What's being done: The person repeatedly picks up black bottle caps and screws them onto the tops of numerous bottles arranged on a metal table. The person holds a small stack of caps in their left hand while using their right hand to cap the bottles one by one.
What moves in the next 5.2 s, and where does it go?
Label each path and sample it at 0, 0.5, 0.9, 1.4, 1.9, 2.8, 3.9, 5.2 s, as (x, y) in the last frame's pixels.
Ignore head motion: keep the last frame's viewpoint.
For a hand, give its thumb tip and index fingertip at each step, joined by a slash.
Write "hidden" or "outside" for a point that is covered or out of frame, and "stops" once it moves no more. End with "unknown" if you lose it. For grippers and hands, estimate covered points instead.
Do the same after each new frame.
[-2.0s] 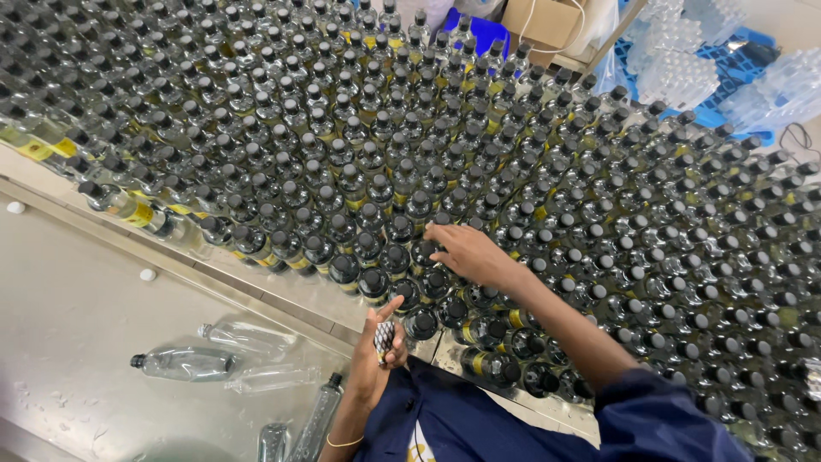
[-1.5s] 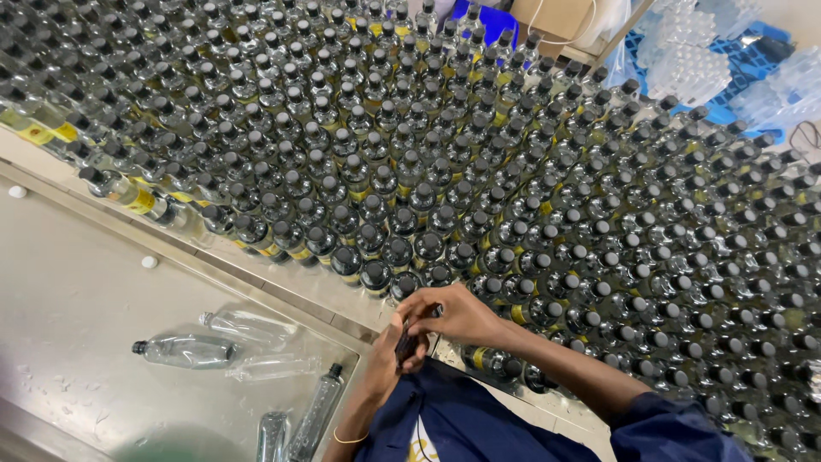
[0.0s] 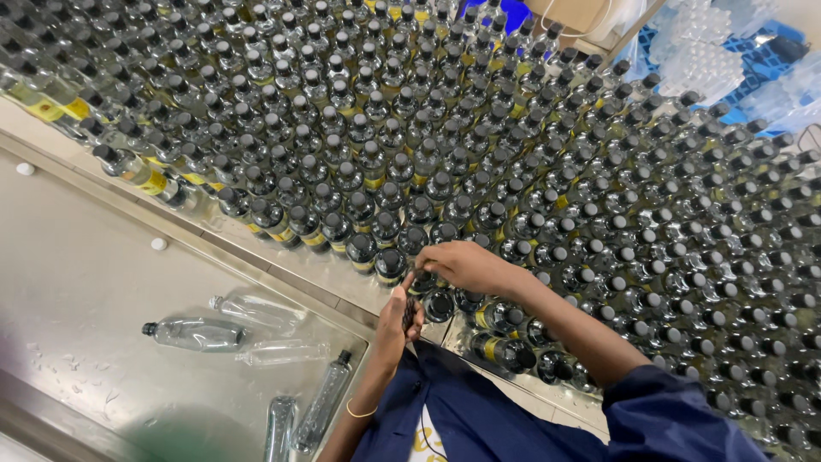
stack of black-and-white patterned cap seals: (409, 314) (413, 315) (415, 315) (397, 324) (417, 347) (415, 333) (420, 331) (424, 328)
single dark cap seal: hidden hidden hidden hidden (421, 320) (458, 257) (453, 265) hidden
left hand: (397, 289)/(410, 271) (405, 293)/(415, 274) (406, 293)/(412, 273) (383, 296)/(408, 284) (403, 313)/(439, 323) (406, 309)/(436, 298) (408, 307)/(440, 296) (418, 299)/(446, 289)
right hand: (428, 268)/(421, 268) (422, 271)/(428, 273) (424, 289)/(412, 260) (425, 288)/(417, 269) (427, 326)/(415, 315) (465, 259)/(454, 246) (463, 276)/(444, 251) (481, 234)/(471, 226)

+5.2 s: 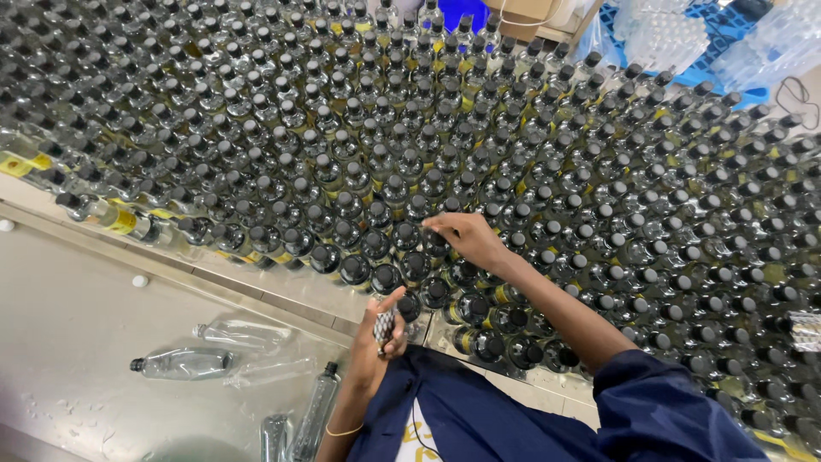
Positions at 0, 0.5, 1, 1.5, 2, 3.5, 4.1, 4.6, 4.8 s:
stack of black-and-white patterned cap seals: (384, 329) (377, 327) (394, 330) (455, 350) (453, 355) (384, 322) (432, 320) (404, 308) (396, 310)
single dark cap seal: hidden hidden hidden hidden hidden hidden hidden (456, 195) (466, 164)
left hand: (372, 301)/(404, 288) (364, 300)/(397, 286) (382, 302)/(411, 286) (451, 318)/(480, 326) (448, 326)/(473, 311) (371, 296)/(400, 280) (426, 286)/(462, 279) (393, 278)/(424, 267) (384, 281)/(416, 269)
right hand: (433, 230)/(422, 223) (443, 244)/(442, 237) (426, 287)/(423, 278) (460, 333)/(450, 318) (493, 294)/(480, 287) (449, 209)/(439, 189) (435, 301)/(422, 286) (463, 187)/(455, 184) (465, 158)/(460, 149)

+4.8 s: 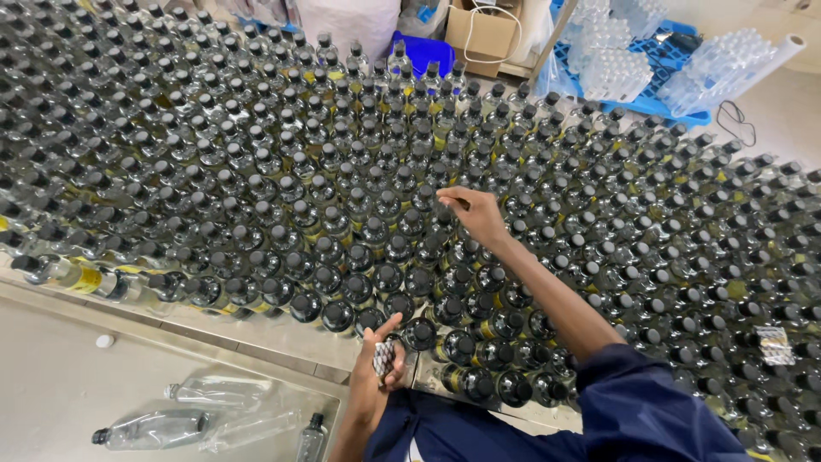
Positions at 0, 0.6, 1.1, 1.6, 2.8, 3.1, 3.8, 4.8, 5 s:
stack of black-and-white patterned cap seals: (382, 359) (380, 355) (387, 352) (432, 361) (378, 363) (382, 361) (378, 359) (460, 392) (453, 388)
left hand: (369, 330)/(400, 314) (365, 327)/(398, 315) (372, 322)/(401, 307) (424, 329)/(450, 313) (363, 336)/(393, 320) (368, 335)/(398, 318) (363, 332)/(394, 316) (455, 359)/(486, 364) (444, 362)/(472, 364)
right hand: (442, 200)/(436, 192) (446, 223)/(447, 220) (435, 255)/(426, 254) (440, 354)/(428, 333) (487, 216)/(475, 208) (489, 214)/(481, 216) (482, 229)/(473, 217) (462, 373)/(453, 354) (465, 368)/(454, 355)

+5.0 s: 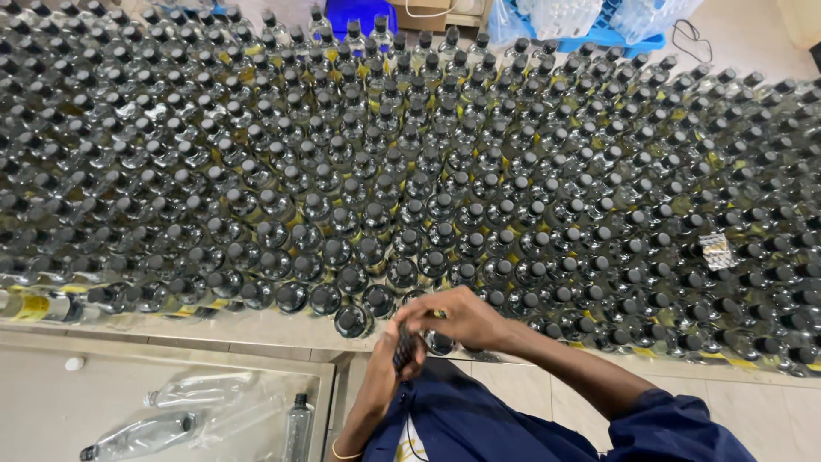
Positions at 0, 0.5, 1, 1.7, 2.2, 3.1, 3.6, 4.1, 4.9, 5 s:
stack of black-and-white patterned cap seals: (404, 348) (361, 354) (352, 335) (338, 322) (391, 348) (424, 403) (379, 415) (384, 387) (399, 380) (395, 381)
left hand: (390, 325)/(422, 322) (343, 329)/(373, 307) (337, 310)/(369, 293) (325, 294)/(359, 284) (373, 317)/(401, 290) (403, 385)/(427, 351) (354, 397)/(384, 361) (360, 369)/(387, 334) (378, 359)/(403, 333) (374, 361)/(400, 332)
right hand: (411, 327)/(398, 316) (412, 196)/(404, 184) (416, 217)/(413, 202) (400, 220)/(408, 169) (388, 332)/(393, 325) (424, 262)/(414, 252) (413, 245)/(403, 230) (405, 285)/(390, 266) (404, 278)/(396, 275) (398, 265)/(386, 250)

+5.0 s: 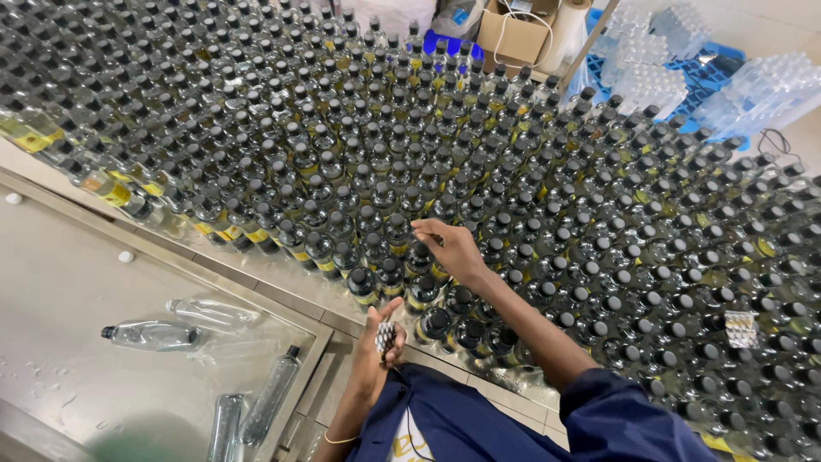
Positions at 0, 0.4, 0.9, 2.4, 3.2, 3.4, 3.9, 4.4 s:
stack of black-and-white patterned cap seals: (384, 338) (376, 342) (376, 340) (363, 333) (362, 322) (370, 308) (372, 311) (360, 327)
left hand: (372, 309)/(402, 299) (361, 316)/(392, 305) (361, 314)/(393, 303) (347, 308)/(382, 298) (344, 299)/(376, 283) (350, 287)/(374, 273) (353, 289)/(377, 275) (341, 303)/(369, 291)
right hand: (418, 238)/(412, 221) (426, 252)/(425, 246) (423, 255)/(414, 232) (385, 258)/(373, 247) (393, 251)/(383, 255) (388, 260)/(383, 260) (384, 270)/(386, 265) (393, 277)/(380, 261)

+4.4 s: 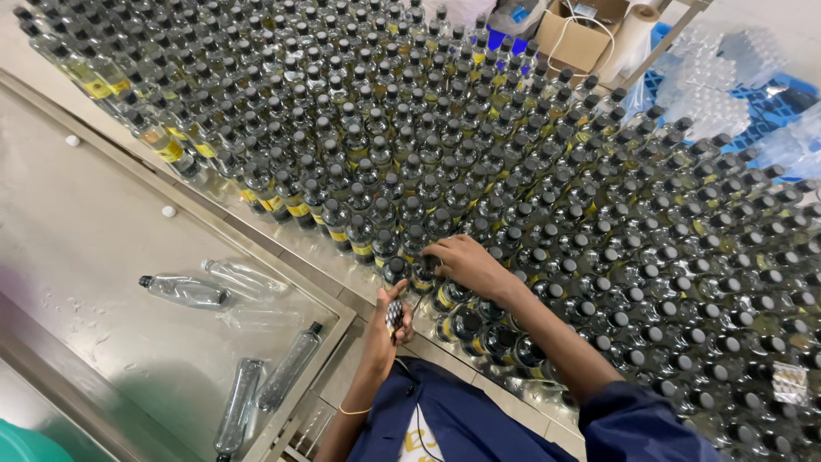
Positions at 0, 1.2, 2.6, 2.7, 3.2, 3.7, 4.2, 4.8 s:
stack of black-and-white patterned cap seals: (394, 316) (385, 315) (428, 355) (425, 357) (420, 380) (373, 358) (371, 339) (345, 311)
single dark cap seal: hidden hidden hidden hidden hidden hidden (376, 318) (380, 250)
left hand: (379, 289)/(406, 281) (369, 292)/(397, 286) (420, 330)/(442, 322) (417, 332)/(437, 323) (418, 340)/(453, 348) (372, 326)/(406, 332) (369, 307)/(397, 297) (335, 280)/(367, 278)
right hand: (433, 271)/(421, 253) (422, 296)/(413, 280) (524, 442)/(539, 412) (512, 429)/(509, 412) (423, 362)/(425, 353) (377, 342)/(371, 321) (379, 318)/(374, 304) (387, 252)/(376, 238)

